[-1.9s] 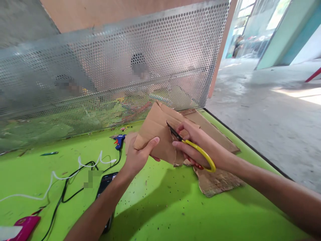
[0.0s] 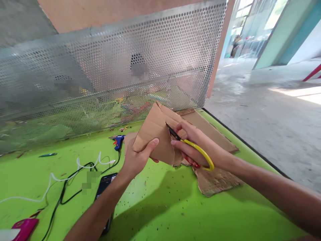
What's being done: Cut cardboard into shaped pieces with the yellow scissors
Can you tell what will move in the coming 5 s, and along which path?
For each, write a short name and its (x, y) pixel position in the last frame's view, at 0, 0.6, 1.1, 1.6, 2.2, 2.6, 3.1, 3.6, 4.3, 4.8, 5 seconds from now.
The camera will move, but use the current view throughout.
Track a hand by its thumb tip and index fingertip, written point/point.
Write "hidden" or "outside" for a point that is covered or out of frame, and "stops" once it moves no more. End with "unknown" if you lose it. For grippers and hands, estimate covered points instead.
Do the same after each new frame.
brown cardboard sheet: (160, 132) (158, 130) (161, 132) (160, 134) (160, 133) (155, 130) (150, 127) (150, 128) stops
left hand: (161, 142)/(157, 142) (158, 139)/(154, 141) (164, 141)/(159, 142) (163, 143)/(158, 141) (163, 140)/(158, 141) (155, 137)/(152, 140) (147, 131)/(143, 127) (145, 131)/(139, 125) stops
right hand: (172, 143)/(177, 137) (169, 144)/(173, 140) (170, 140)/(175, 137) (171, 139)/(178, 136) (168, 139)/(173, 133) (171, 143)/(173, 139) (171, 144)/(174, 142) (171, 147)/(173, 142) (171, 148)/(175, 144) stops

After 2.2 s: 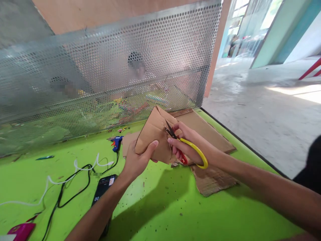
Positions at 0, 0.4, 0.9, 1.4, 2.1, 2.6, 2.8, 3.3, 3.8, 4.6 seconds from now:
yellow and red handled scissors: (187, 147) (187, 149) (188, 150) (187, 151) (189, 151) (190, 150) (191, 150) (193, 151) (193, 152) (197, 153)
brown cardboard sheet: (157, 134) (152, 131) (148, 128) (147, 129) (148, 130) (148, 130) (147, 131) (148, 132) stops
left hand: (160, 141)/(156, 142) (152, 138)/(149, 141) (144, 133)/(141, 128) (142, 132)/(137, 126) (142, 132)/(137, 126) (142, 132)/(138, 128) (141, 131)/(137, 127) (143, 132)/(139, 127) stops
right hand: (166, 140)/(171, 134) (168, 144)/(171, 140) (168, 145)/(172, 142) (168, 148)/(170, 143) (168, 149)/(173, 144) (169, 149)/(174, 143) (169, 150)/(175, 145) (173, 151)/(177, 148) (174, 152)/(177, 148) (178, 154)/(179, 151)

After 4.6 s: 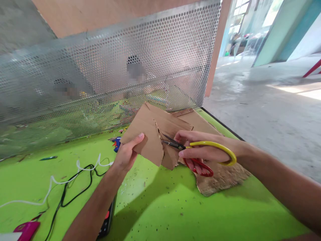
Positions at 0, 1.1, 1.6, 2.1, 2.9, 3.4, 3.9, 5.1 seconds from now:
yellow and red handled scissors: (197, 153) (189, 147) (188, 146) (187, 145) (188, 143) (186, 144) (191, 143) (187, 144)
brown cardboard sheet: (150, 134) (157, 135) (161, 138) (160, 139) (161, 140) (161, 140) (162, 142) (163, 144)
left hand: (145, 134)/(140, 128) (158, 141)/(156, 142) (163, 143)/(160, 139) (163, 143)/(160, 140) (166, 146)/(164, 145) (166, 145)/(165, 144) stops
right hand: (177, 154)/(179, 151) (170, 142)/(174, 137) (170, 139)/(174, 136) (171, 138)/(173, 132) (169, 138)/(175, 135) (168, 136)/(173, 133) (173, 135)/(178, 133) (172, 137)/(175, 134)

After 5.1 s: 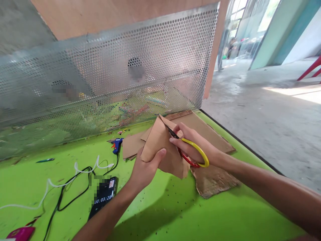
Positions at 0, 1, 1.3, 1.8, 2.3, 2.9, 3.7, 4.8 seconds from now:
brown cardboard sheet: (163, 146) (161, 147) (161, 147) (160, 148) (154, 146) (155, 148) (163, 148) (157, 150)
left hand: (166, 148)/(163, 144) (165, 149)/(160, 142) (165, 148)/(161, 143) (163, 146)/(161, 141) (160, 143)/(157, 138) (162, 146)/(159, 140) (167, 150)/(167, 145) (164, 146)/(159, 136)
right hand: (171, 139)/(175, 136) (168, 138)/(173, 138) (167, 139)/(171, 140) (168, 143)/(173, 143) (168, 142)/(172, 143) (168, 140)/(175, 143) (165, 138)/(175, 147) (165, 139)/(171, 148)

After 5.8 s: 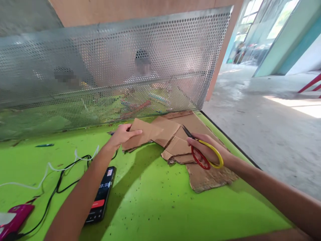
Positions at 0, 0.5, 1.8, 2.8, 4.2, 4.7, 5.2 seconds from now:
yellow and red handled scissors: (202, 147) (218, 152) (205, 169) hidden (208, 172) (209, 172) (206, 178)
brown cardboard sheet: (144, 133) (167, 129) stops
triangular cardboard piece: (178, 146) (187, 146) (179, 184) (196, 181) (173, 158) (159, 146) (162, 147)
left hand: (143, 131)/(139, 129) (171, 159)/(166, 148) (170, 133)/(163, 139) (177, 154)/(173, 140) (170, 143)/(168, 145) (151, 130)/(149, 133) (154, 133)/(152, 136)
right hand: (185, 140)/(194, 148) (203, 144)/(211, 152) (191, 161)/(195, 168) unknown

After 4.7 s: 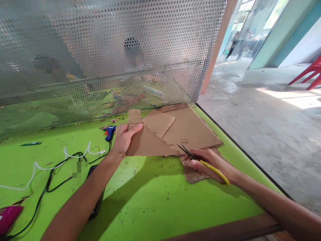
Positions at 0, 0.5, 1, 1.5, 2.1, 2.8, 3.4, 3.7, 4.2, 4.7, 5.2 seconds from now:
yellow and red handled scissors: (203, 164) (200, 170) (198, 174) (198, 176) (200, 173) (195, 182) (195, 180) (195, 181) (195, 179) (199, 172) (195, 177)
triangular cardboard piece: (146, 142) (146, 144) (151, 148) (151, 149) (151, 150) (152, 152) stops
left hand: (144, 125)/(143, 127) (147, 127)/(145, 130) (152, 130)/(150, 132) (152, 130)/(150, 131) (152, 131)/(150, 132) (153, 134)/(152, 133) (153, 133)/(151, 133) (152, 133)/(151, 132) (154, 134)/(154, 134) (153, 133)/(152, 132) (154, 136)/(153, 134)
right hand: (189, 163)/(188, 164) (186, 173)/(189, 174) (183, 176)/(193, 176) (183, 173)/(189, 176) (185, 171)/(189, 173) (181, 179)/(186, 172) (183, 179)/(186, 172) (183, 180)/(186, 175) (182, 179)/(186, 176) (184, 171)/(183, 167) (182, 177)/(184, 167)

